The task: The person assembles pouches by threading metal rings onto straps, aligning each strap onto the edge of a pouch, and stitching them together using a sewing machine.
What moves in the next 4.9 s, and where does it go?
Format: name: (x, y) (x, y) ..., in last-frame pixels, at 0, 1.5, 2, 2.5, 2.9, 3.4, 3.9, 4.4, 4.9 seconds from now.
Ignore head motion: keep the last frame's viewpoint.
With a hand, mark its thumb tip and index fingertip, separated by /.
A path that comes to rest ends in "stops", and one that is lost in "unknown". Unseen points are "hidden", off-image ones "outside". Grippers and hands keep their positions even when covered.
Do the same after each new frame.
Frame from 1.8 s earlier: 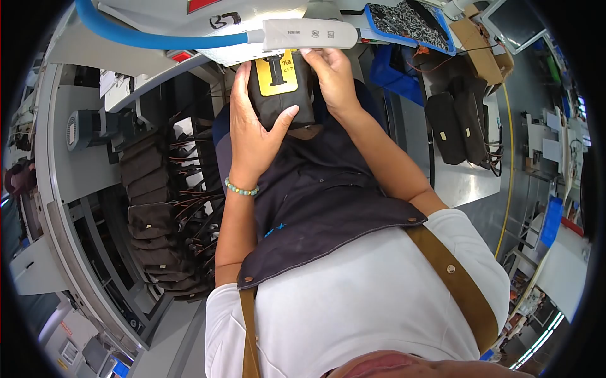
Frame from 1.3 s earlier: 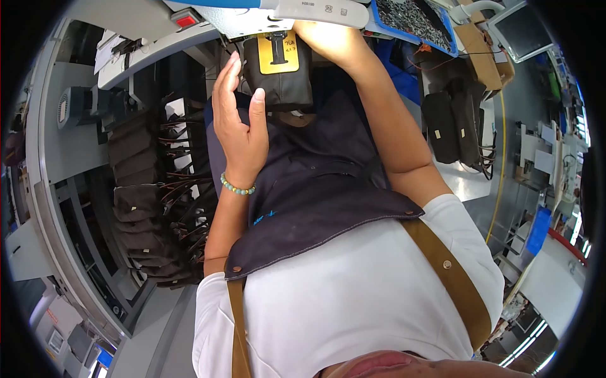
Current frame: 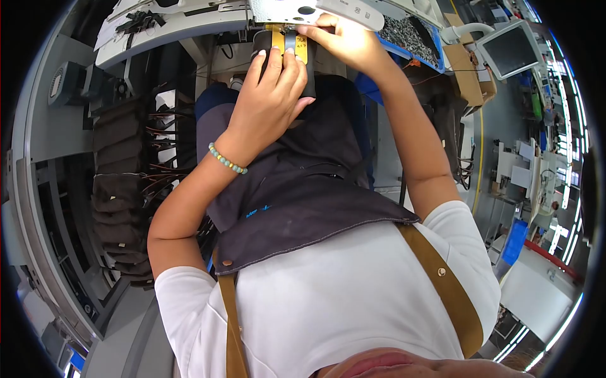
black fabric pouch: (282, 71) (293, 69) (293, 70) (294, 71) (290, 63) (287, 58) (291, 65) (291, 67) (286, 71)
black strap with metal ring: (290, 40) (296, 29) (295, 28) (296, 31) (304, 31) stops
left hand: (307, 98)/(300, 61) (310, 88)/(298, 53) (311, 85)/(299, 49) (313, 89)/(302, 52) (287, 74)/(281, 51) (260, 47)/(257, 36) (286, 49)/(277, 34) (302, 75)/(295, 61) (294, 84)/(294, 63)
right hand: (310, 25)/(303, 14) (303, 32)/(295, 26) (303, 32)/(295, 25) (305, 32)/(296, 25) (301, 22)/(294, 16) (347, 5)/outside outside (334, 28)/(315, 20) (314, 33)/(294, 26)

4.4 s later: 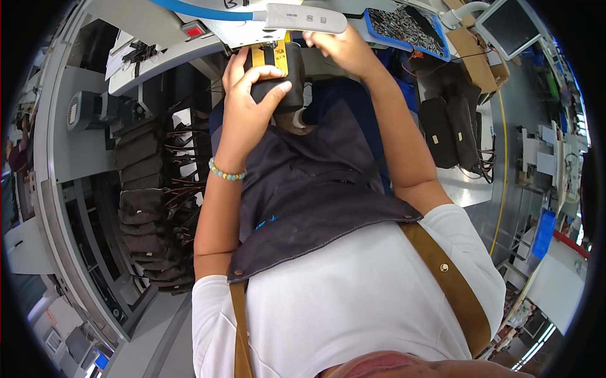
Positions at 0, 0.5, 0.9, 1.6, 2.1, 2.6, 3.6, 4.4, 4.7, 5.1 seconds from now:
black fabric pouch: (277, 81) (275, 85) (275, 88) (281, 70) (276, 73) (277, 84) (267, 153) (261, 152) (263, 155) (261, 157)
black strap with metal ring: (269, 55) (269, 55) (269, 55) (269, 55) (269, 55) (278, 53) (245, 136) (238, 136) (230, 141) (222, 148)
thread snips with orange cord: (417, 55) (417, 55) (417, 55) (417, 55) (417, 55) (417, 55) hidden (400, 80) (368, 82) (309, 90)
left hand: (287, 88)/(280, 76) (283, 98)/(280, 77) (280, 99)/(279, 77) (285, 81)/(284, 55) (229, 58)/(232, 49) (247, 44)/(251, 43) (261, 143)/(254, 134) (235, 124)/(244, 122) (253, 145)/(249, 128) (253, 146)/(246, 130)
right hand: (312, 35)/(293, 31) (296, 44)/(276, 40) (290, 43)/(280, 42) (290, 28)/(287, 22) (299, 26)/(295, 19) (296, 41)/(291, 49) (380, 24)/(381, 22) (389, 48)/(380, 38) (280, 117)/(271, 103) (248, 121)/(255, 113)

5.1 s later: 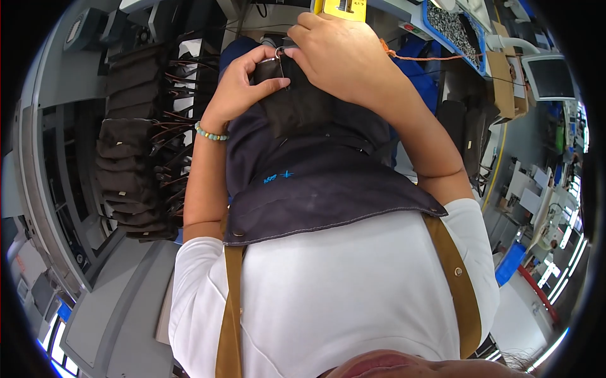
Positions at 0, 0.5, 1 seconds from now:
left hand: (287, 84)/(284, 64) (286, 72)/(285, 62) (278, 62)/(279, 64)
right hand: (298, 52)/(306, 47) (325, 53)/(324, 48) (312, 49)/(321, 47)

